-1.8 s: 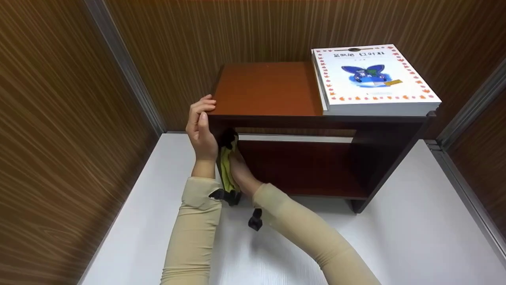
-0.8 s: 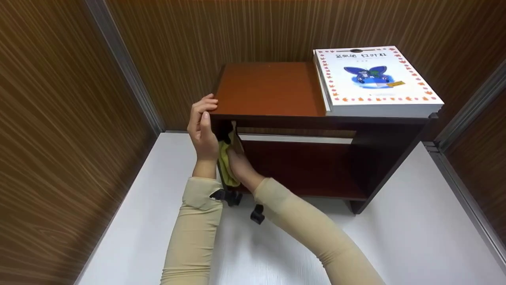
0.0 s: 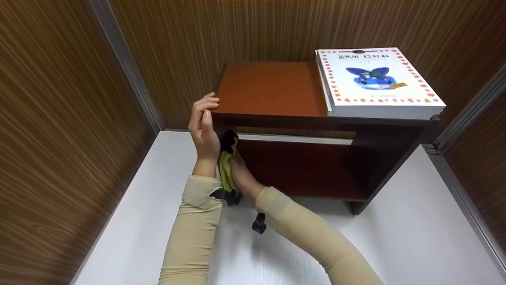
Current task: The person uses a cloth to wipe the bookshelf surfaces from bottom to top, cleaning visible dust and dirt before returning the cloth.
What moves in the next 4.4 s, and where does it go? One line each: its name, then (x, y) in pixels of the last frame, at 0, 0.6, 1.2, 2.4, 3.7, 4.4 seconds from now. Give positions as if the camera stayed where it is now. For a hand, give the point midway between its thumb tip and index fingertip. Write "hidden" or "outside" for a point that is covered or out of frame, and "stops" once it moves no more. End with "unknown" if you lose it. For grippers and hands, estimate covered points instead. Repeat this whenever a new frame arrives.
yellow-green cleaning cloth with black trim: (226, 165) (222, 146) (225, 153) (220, 147) (228, 173) (221, 158)
left hand: (217, 108) (218, 108) (217, 108) (215, 109) (241, 96) (241, 95)
right hand: (236, 144) (233, 118) (232, 136) (224, 132) (238, 153) (230, 134)

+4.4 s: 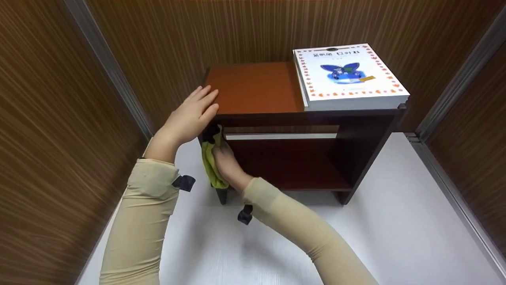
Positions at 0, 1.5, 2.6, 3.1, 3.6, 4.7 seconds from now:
yellow-green cleaning cloth with black trim: (210, 158) (215, 171) (213, 143) (219, 148) (218, 164) (207, 139)
right hand: (217, 135) (222, 152) (214, 114) (225, 122) (224, 142) (207, 129)

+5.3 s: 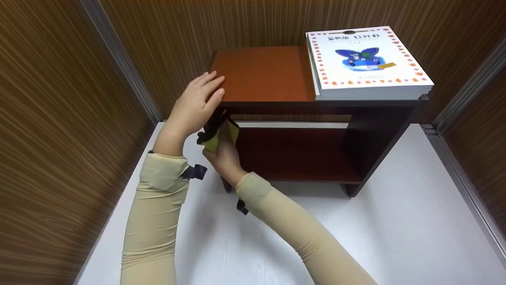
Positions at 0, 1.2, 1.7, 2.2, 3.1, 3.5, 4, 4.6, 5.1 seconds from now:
yellow-green cleaning cloth with black trim: (217, 136) (213, 142) (213, 141) (226, 158) (211, 136) (215, 140) (225, 158) (232, 162) (217, 146)
right hand: (221, 131) (216, 130) (218, 123) (232, 142) (212, 113) (220, 124) (231, 140) (235, 148) (223, 129)

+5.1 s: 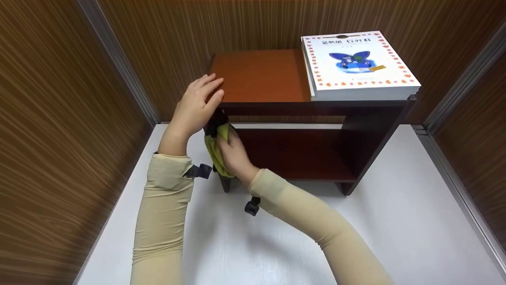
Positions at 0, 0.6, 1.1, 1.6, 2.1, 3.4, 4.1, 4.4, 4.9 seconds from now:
yellow-green cleaning cloth with black trim: (216, 146) (217, 142) (227, 161) (220, 155) (217, 130) (213, 132) (224, 132) (226, 148) (217, 157)
right hand: (222, 129) (222, 124) (230, 146) (225, 139) (218, 106) (214, 113) (227, 106) (229, 128) (219, 139)

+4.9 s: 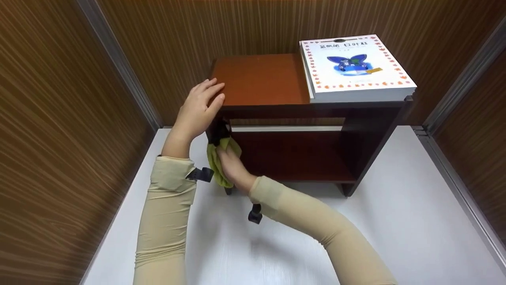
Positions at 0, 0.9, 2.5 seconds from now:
yellow-green cleaning cloth with black trim: (219, 160) (228, 149) (268, 82)
right hand: (221, 142) (228, 127) unknown

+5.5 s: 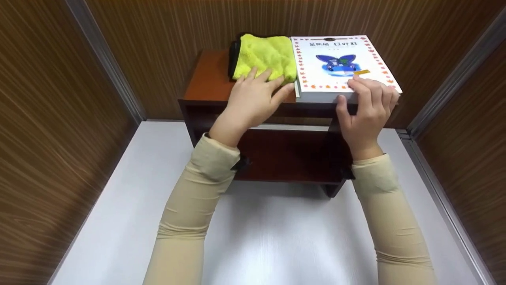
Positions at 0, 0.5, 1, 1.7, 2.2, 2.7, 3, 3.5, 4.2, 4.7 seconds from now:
yellow-green cleaning cloth with black trim: (264, 58) (263, 50) (264, 61) (264, 76) (266, 58) (264, 49) (264, 50) (264, 66) (264, 64) (261, 50)
left hand: (294, 81) (293, 69) (293, 87) (292, 105) (290, 82) (291, 68) (290, 69) (285, 95) (285, 87) (286, 67)

